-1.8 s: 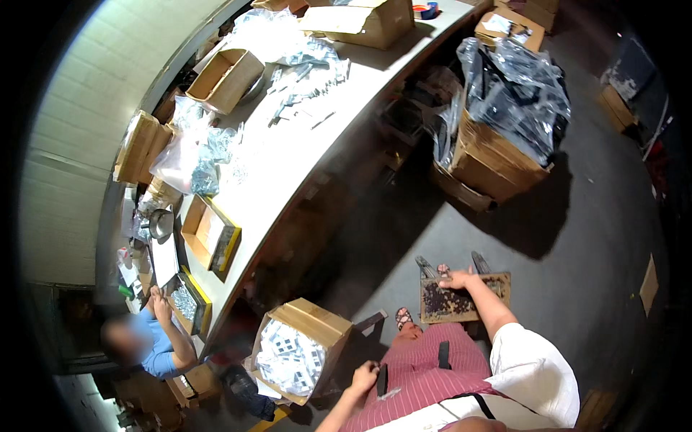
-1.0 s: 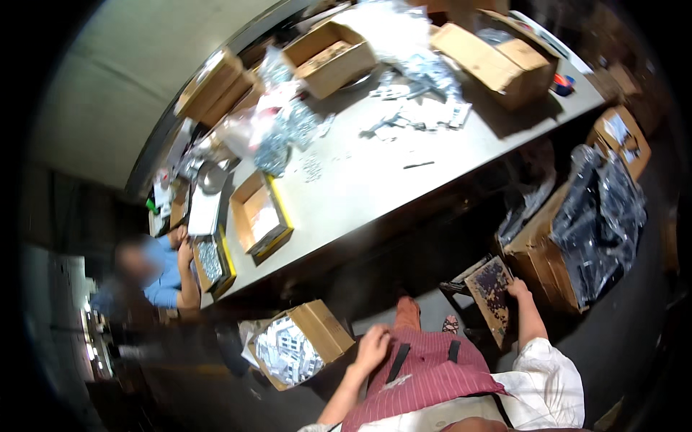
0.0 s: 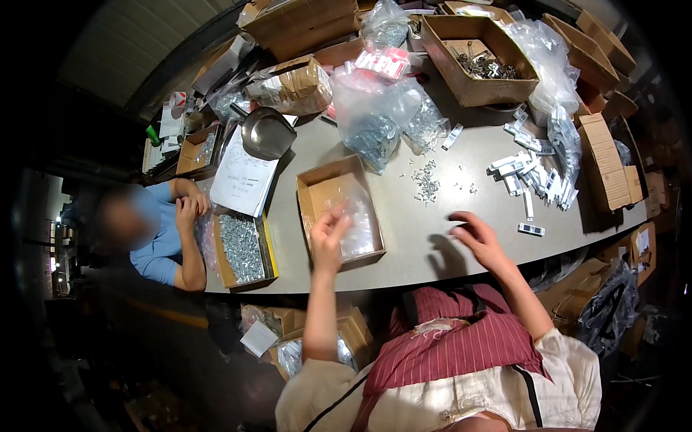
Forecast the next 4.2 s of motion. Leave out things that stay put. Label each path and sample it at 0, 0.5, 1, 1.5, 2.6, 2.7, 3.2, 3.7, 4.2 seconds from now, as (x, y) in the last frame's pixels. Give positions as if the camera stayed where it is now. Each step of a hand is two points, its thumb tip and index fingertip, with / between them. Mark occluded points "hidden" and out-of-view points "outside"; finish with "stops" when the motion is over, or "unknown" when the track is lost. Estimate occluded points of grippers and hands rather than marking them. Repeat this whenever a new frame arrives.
small clear zip bag: (344, 216) (431, 253) (458, 237) (449, 216) (471, 219) (471, 222) (464, 219) (448, 222) (464, 224)
left hand: (343, 217)/(348, 211) (423, 263)/(414, 243) (451, 227)/(449, 226) (452, 223)/(447, 225) (471, 224)/(470, 209) (470, 224)/(473, 208) (473, 234)/(471, 207) (458, 231)/(455, 208) (472, 231)/(474, 204)
right hand: (455, 233)/(450, 218) (444, 243)/(442, 243) (473, 220)/(471, 207) (474, 199)/(470, 192) (489, 238)/(472, 226) (488, 249)/(470, 233) (496, 217)/(493, 205) (466, 243)/(469, 234) (487, 236)/(475, 231)

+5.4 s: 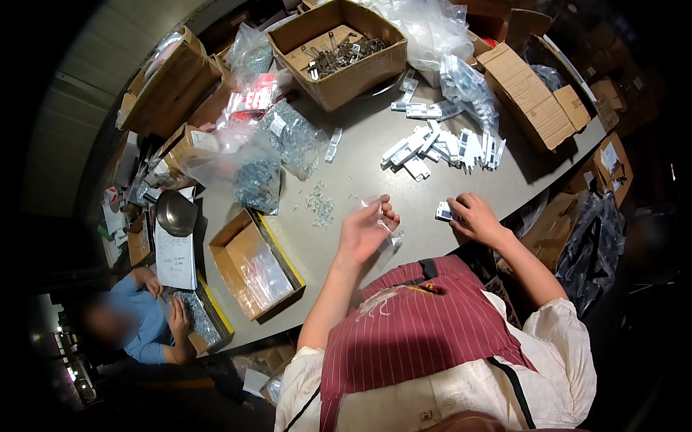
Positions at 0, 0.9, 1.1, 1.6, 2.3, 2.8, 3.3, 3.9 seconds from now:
small clear zip bag: (384, 222) (398, 217) (392, 219) (399, 230) (396, 241) (394, 244) (377, 238) (311, 288)
white rectangular latch piece: (446, 215) (395, 216) (387, 220) (392, 233) (391, 242) (389, 245) (368, 241) (301, 301)
white rectangular latch piece: (447, 207) (403, 213) (392, 219) (401, 231) (399, 243) (390, 241) (381, 239) (312, 289)
left hand: (373, 205)/(386, 198) (410, 218)/(396, 204) (409, 223)/(401, 210) (383, 218)/(386, 216) (385, 223)/(385, 222) (385, 232)/(383, 229) (359, 220)/(361, 221) (299, 293)/(291, 286)
right hand: (452, 225)/(448, 203) (401, 232)/(400, 195) (412, 231)/(399, 206) (405, 216)/(402, 205) (398, 222)/(398, 218) (396, 232)/(397, 226) (391, 221)/(393, 224) (371, 209)/(374, 215)

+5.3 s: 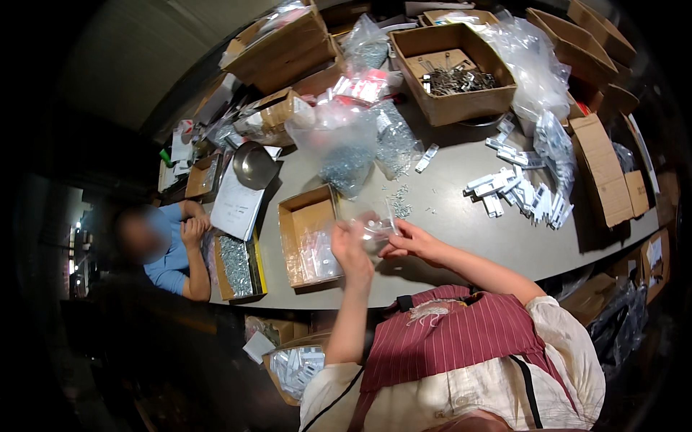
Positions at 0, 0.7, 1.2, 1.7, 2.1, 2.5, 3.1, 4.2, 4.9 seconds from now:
small clear zip bag: (373, 230) (414, 275) (410, 271) (421, 265) (425, 255) (425, 255) (429, 244) (439, 244) (437, 243)
left hand: (359, 222)/(355, 221) (408, 254)/(413, 252) (410, 256)/(409, 252) (424, 253)/(416, 250) (429, 260)/(422, 249) (425, 258)/(424, 244) (437, 253)/(431, 235) (446, 249)/(444, 239) (449, 248)/(446, 240)
right hand: (389, 236)/(384, 228) (443, 203)/(432, 188) (427, 212)/(424, 208) (455, 236)/(443, 223) (451, 265)/(434, 252) (443, 262)/(430, 248) (459, 227)/(460, 220) (450, 249)/(446, 238) (481, 206)/(484, 192)

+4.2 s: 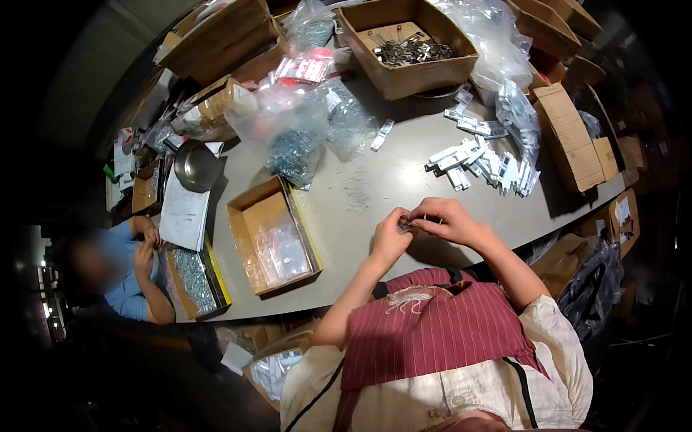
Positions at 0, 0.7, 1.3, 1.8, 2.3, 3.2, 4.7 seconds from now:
small clear zip bag: (404, 225) (403, 224) (427, 224) (418, 229) (421, 227) (448, 248) (439, 241)
white rectangular latch piece: hidden (445, 168) (446, 212) (434, 229) (457, 219) (445, 228) (435, 239)
white rectangular latch piece: hidden (451, 171) (453, 220) (466, 222) (464, 228) (459, 231) (444, 245)
left hand: (413, 229)/(410, 219) (416, 227)/(411, 220) (444, 227)/(436, 220) (433, 224)/(431, 225) (428, 230)/(427, 221) (460, 252)/(464, 248) (432, 250)/(434, 243)
right hand: (419, 229)/(414, 218) (446, 180)/(447, 165) (443, 208)/(441, 203) (456, 203)/(454, 211) (461, 208)/(459, 209) (456, 223)/(452, 213) (454, 228)/(454, 219)

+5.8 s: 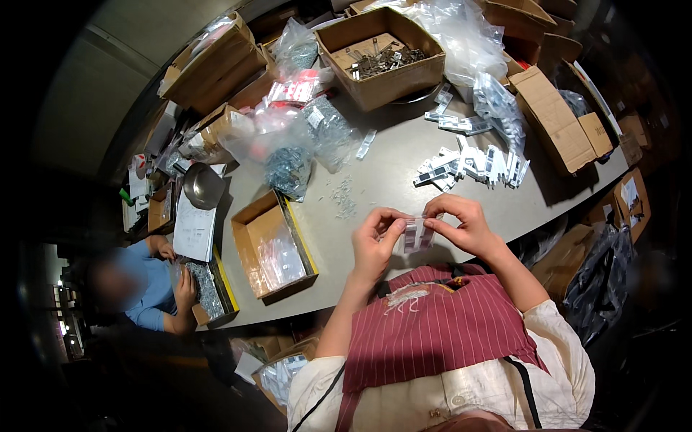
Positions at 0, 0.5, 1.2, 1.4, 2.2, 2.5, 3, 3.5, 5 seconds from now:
small clear zip bag: (414, 234) (388, 259) (300, 348) hidden hidden hidden hidden hidden hidden
small clear zip bag: hidden hidden hidden hidden (271, 262) (325, 253) (366, 239) (379, 232) (368, 245)
white rectangular latch piece: (411, 234) (386, 260) (301, 352) hidden hidden hidden hidden hidden hidden
white rectangular latch piece: (425, 234) (392, 258) (300, 346) hidden hidden hidden hidden hidden hidden
left hand: (402, 222)/(403, 218) (376, 239)/(374, 237) (282, 371)/(283, 365) (296, 404)/(292, 403) (280, 277)/(265, 266) (321, 252)/(323, 255) (362, 239)/(357, 236) (381, 231)/(376, 225) (372, 248)/(367, 235)
right hand: (429, 223)/(432, 217) (389, 245)/(389, 235) (291, 249)/(287, 245) (281, 244)/(270, 233) (287, 246)/(281, 244) (323, 240)/(322, 239) (377, 233)/(370, 221) (406, 230)/(390, 216) (383, 196)/(376, 198)

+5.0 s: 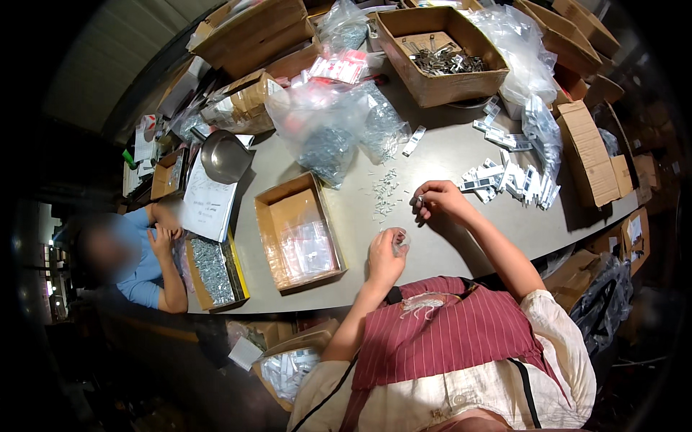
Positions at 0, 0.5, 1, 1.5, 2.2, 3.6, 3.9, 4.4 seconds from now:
small clear zip bag: (400, 244) (409, 233) (411, 235) (413, 235) (415, 225) (388, 244) (428, 233) (441, 239)
white rectangular latch piece: hidden hidden hidden hidden hidden (454, 208) (461, 231) (461, 231)
pinch of small screws: (419, 201) (430, 204) (434, 204) (432, 206) (433, 214) hidden hidden hidden
left hand: (404, 248)/(401, 234) (414, 241)/(408, 226) (415, 241)/(411, 225) (418, 241)/(415, 224) (424, 223)/(411, 213) (406, 243)/(399, 232) (440, 238)/(435, 225) (453, 241)/(446, 236)
right hand: (423, 197)/(415, 198) (439, 197)/(430, 200) (443, 197)/(433, 200) (440, 197)/(432, 201) (448, 194)/(422, 208) (451, 217)/(458, 205) (467, 194)/(467, 181) (473, 198)/(482, 195)

